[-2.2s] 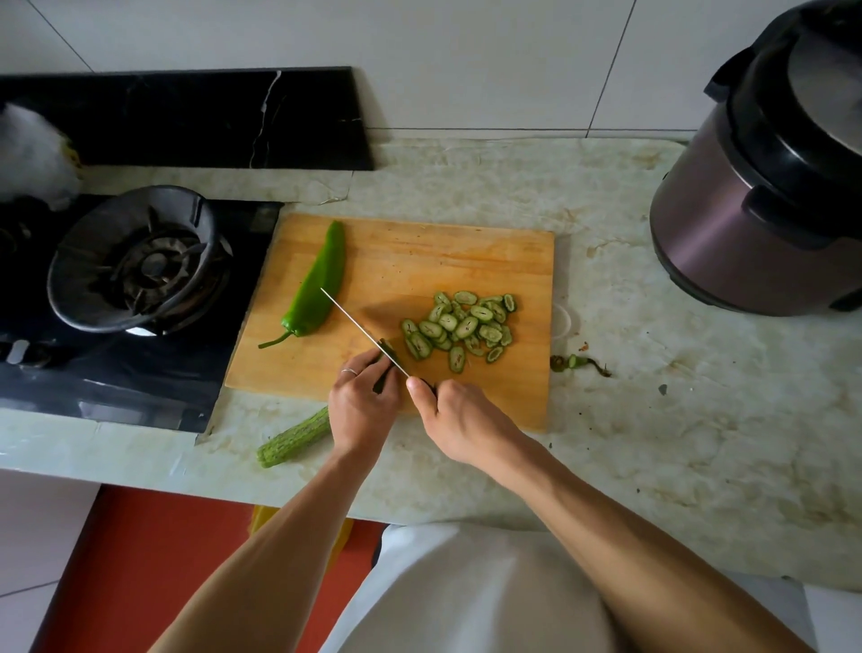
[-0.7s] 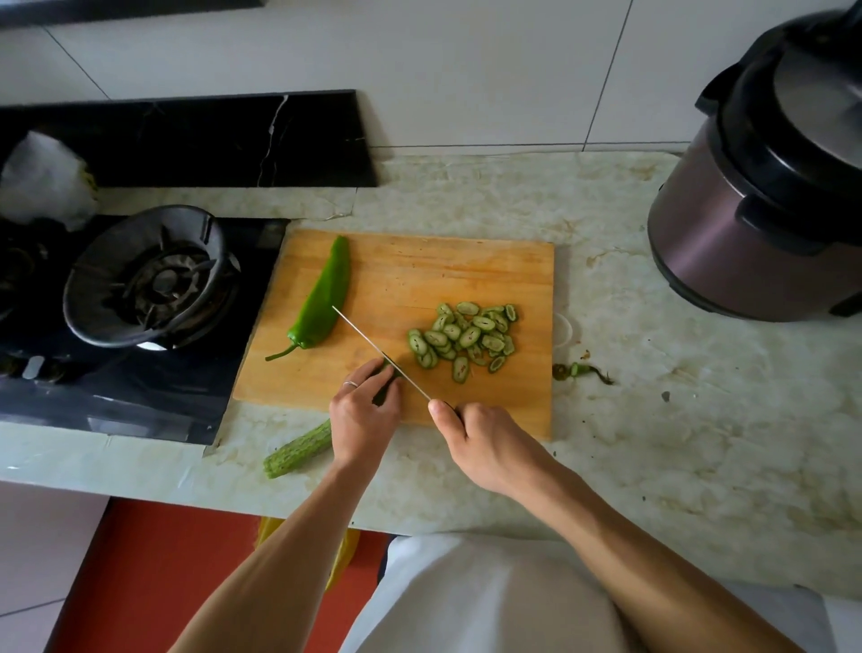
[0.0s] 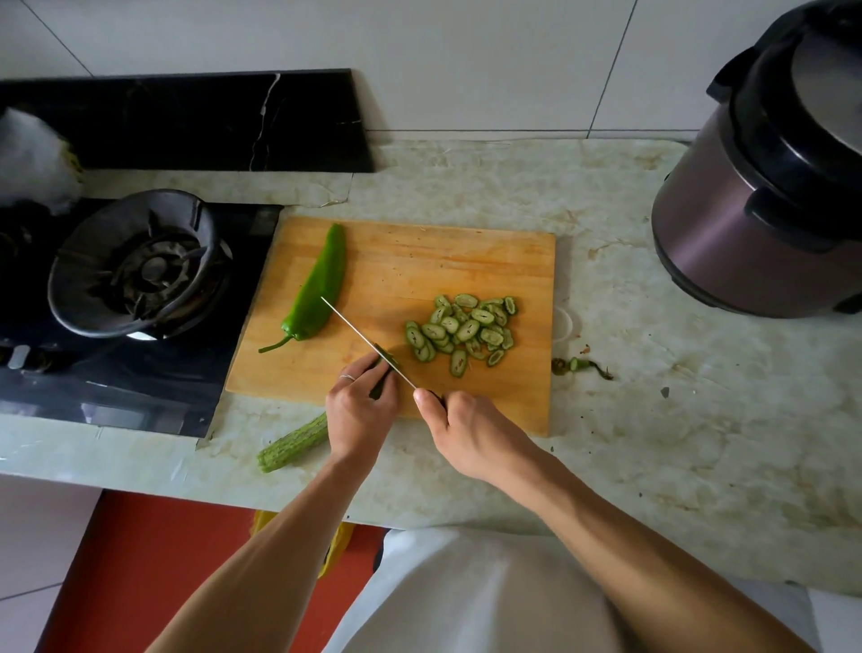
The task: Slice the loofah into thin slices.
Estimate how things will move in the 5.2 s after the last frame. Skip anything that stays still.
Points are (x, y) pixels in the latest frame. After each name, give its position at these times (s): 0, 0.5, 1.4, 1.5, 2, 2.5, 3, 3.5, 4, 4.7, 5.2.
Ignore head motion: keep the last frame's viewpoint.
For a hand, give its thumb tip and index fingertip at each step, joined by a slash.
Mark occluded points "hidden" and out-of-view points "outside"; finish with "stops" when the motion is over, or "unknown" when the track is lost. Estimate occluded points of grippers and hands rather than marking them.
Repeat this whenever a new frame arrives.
right hand: (416, 387)/(448, 434) (417, 382)/(450, 435) (424, 397)/(459, 445) (424, 395)/(459, 443) (416, 380)/(449, 431) (411, 387)/(439, 426) (418, 397)/(446, 438) (418, 399)/(449, 449) (415, 386)/(448, 435) (410, 389)/(433, 429) (433, 378)/(457, 433)

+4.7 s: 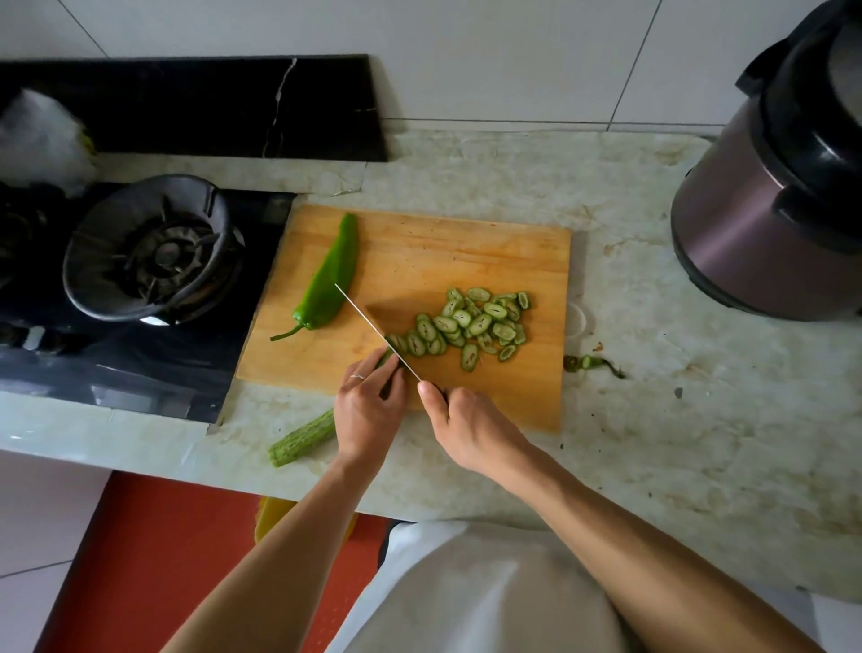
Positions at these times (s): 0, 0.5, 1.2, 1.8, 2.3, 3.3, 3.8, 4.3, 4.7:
kitchen cleaver with black handle: (393, 349) (412, 343) (399, 363) (391, 347) (389, 351) (432, 358) (452, 356) (398, 365) (397, 357)
long green loofah: (329, 424) (328, 425) (329, 428) (328, 426) (326, 425) (277, 457) (277, 457) (318, 436) (323, 429)
left hand: (398, 373)/(399, 356) (398, 376)/(394, 357) (398, 374)/(400, 358) (398, 373)/(395, 354) (395, 371)/(394, 355) (394, 340)/(397, 347) (412, 312)/(417, 296) (389, 379)/(388, 358) (389, 380)/(389, 358)
right hand: (421, 381)/(443, 422) (445, 370)/(468, 426) (431, 391)/(467, 438) (421, 371)/(455, 422) (417, 380)/(449, 421) (452, 393)/(486, 384) (473, 385)/(506, 414) (433, 390)/(469, 429) (432, 383)/(470, 429)

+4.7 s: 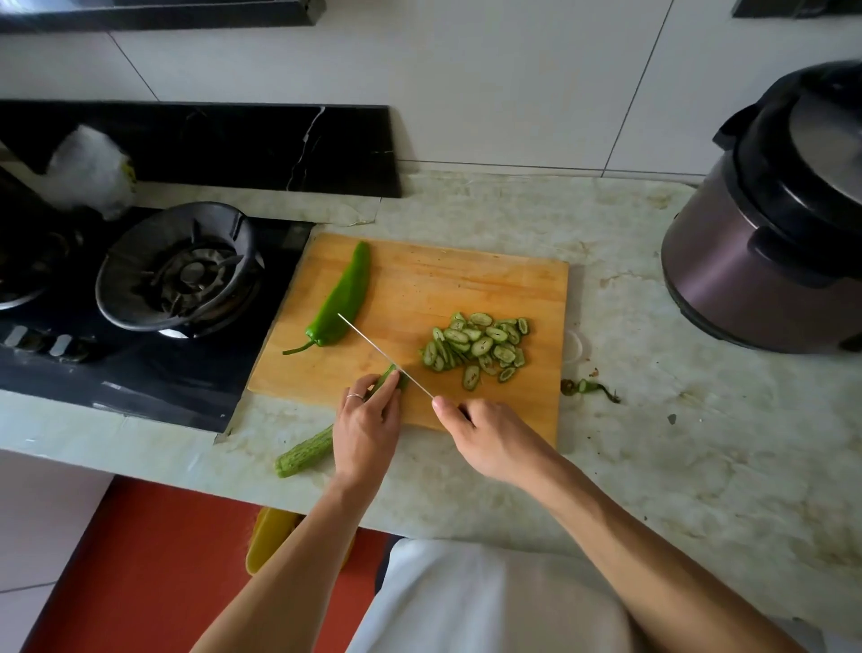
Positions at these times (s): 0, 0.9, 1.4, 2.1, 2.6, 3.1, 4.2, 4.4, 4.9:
kitchen cleaver with black handle: (403, 370) (394, 366) (398, 366) (409, 367) (403, 373) (391, 359) (428, 357) (420, 363) (414, 367)
long green loofah: (329, 439) (333, 437) (331, 437) (330, 438) (330, 437) (331, 437) (338, 435) (341, 434) (344, 431)
left hand: (393, 396)/(394, 375) (395, 398)/(393, 378) (393, 396)/(391, 377) (393, 397)/(392, 377) (395, 397)/(396, 378) (396, 397)/(395, 379) (403, 386)/(402, 370) (407, 385)/(408, 368) (410, 388)/(412, 375)
right hand: (435, 395)/(469, 441) (421, 392)/(452, 437) (424, 388)/(457, 437) (442, 396)/(468, 443) (436, 401)/(466, 449) (418, 384)/(449, 430) (456, 386)/(478, 430) (450, 393)/(475, 440) (445, 392)/(473, 437)

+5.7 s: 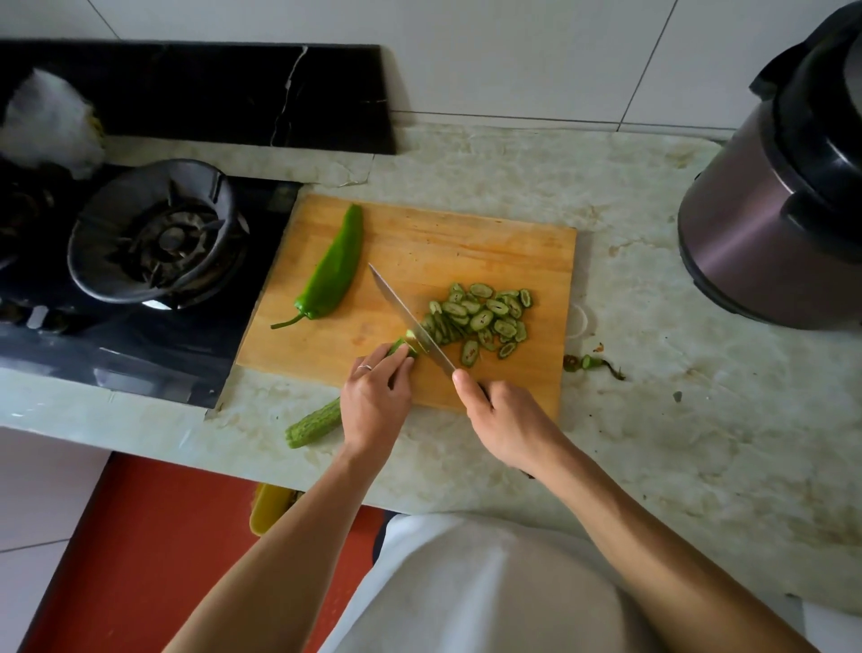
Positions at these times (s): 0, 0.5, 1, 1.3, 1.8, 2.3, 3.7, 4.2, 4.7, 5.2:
kitchen cleaver with black handle: (424, 337) (416, 345) (401, 332) (406, 338) (410, 339) (407, 345) (414, 344) (405, 354) (397, 338) (397, 346)
right hand: (453, 371)/(477, 424) (448, 381)/(481, 431) (425, 357)/(455, 413) (433, 367)/(464, 417) (437, 369)/(465, 425) (438, 373)/(473, 423) (448, 374)/(477, 427) (441, 386)/(471, 429) (424, 364)/(458, 414) (424, 375)/(454, 420)

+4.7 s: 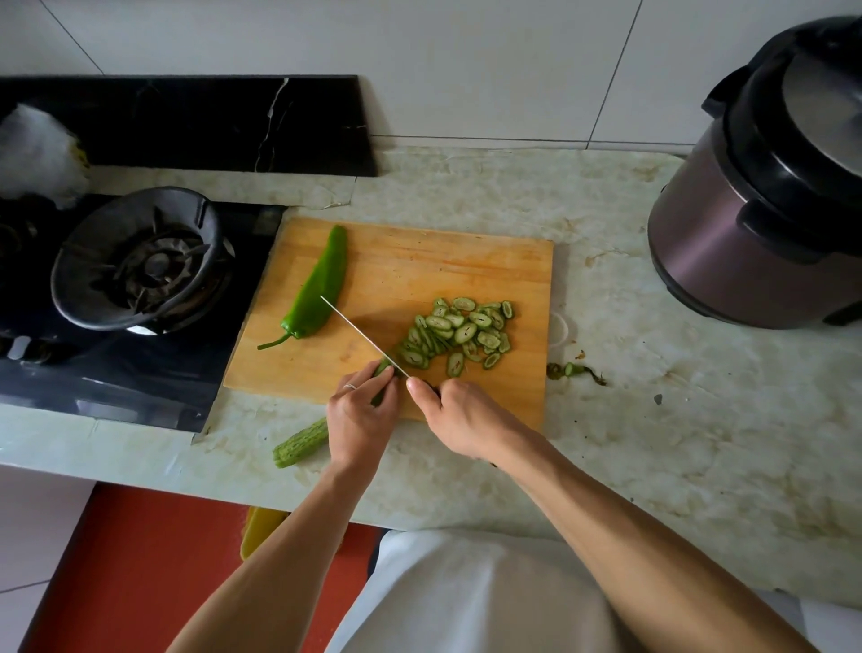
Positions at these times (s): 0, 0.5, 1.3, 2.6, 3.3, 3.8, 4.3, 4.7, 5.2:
kitchen cleaver with black handle: (382, 353) (382, 360) (392, 363) (386, 364) (375, 351) (397, 352) (428, 376) (420, 359) (383, 369)
long green loofah: (323, 429) (321, 431) (322, 434) (321, 435) (320, 434) (318, 438) (336, 425) (353, 414) (311, 441)
left hand: (394, 386)/(392, 370) (389, 381)/(392, 367) (392, 383)/(387, 366) (391, 384)/(388, 369) (391, 385)/(388, 367) (379, 373)/(374, 360) (410, 363)/(420, 350) (353, 323)/(361, 309) (380, 394)/(381, 369)
right hand: (409, 377)/(444, 425) (410, 388)/(441, 431) (425, 393)/(460, 438) (421, 395)/(457, 438) (403, 377)/(430, 427) (430, 386)/(456, 426) (427, 407)/(462, 386) (442, 391)/(475, 408) (420, 395)/(457, 437)

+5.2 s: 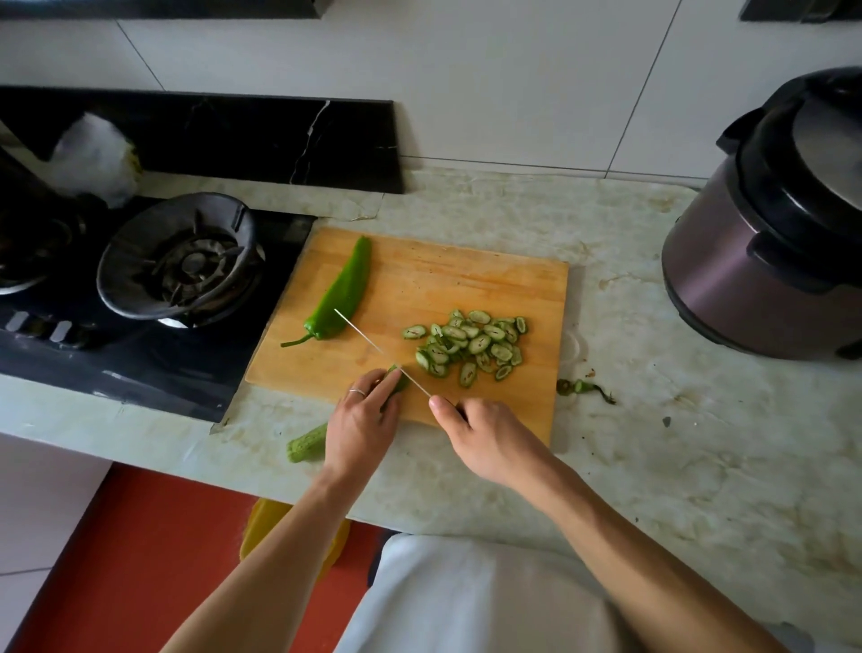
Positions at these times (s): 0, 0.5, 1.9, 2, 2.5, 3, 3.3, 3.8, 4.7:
kitchen cleaver with black handle: (400, 369) (396, 368) (402, 369) (420, 369) (404, 372) (400, 366) (400, 369) (420, 363) (395, 367)

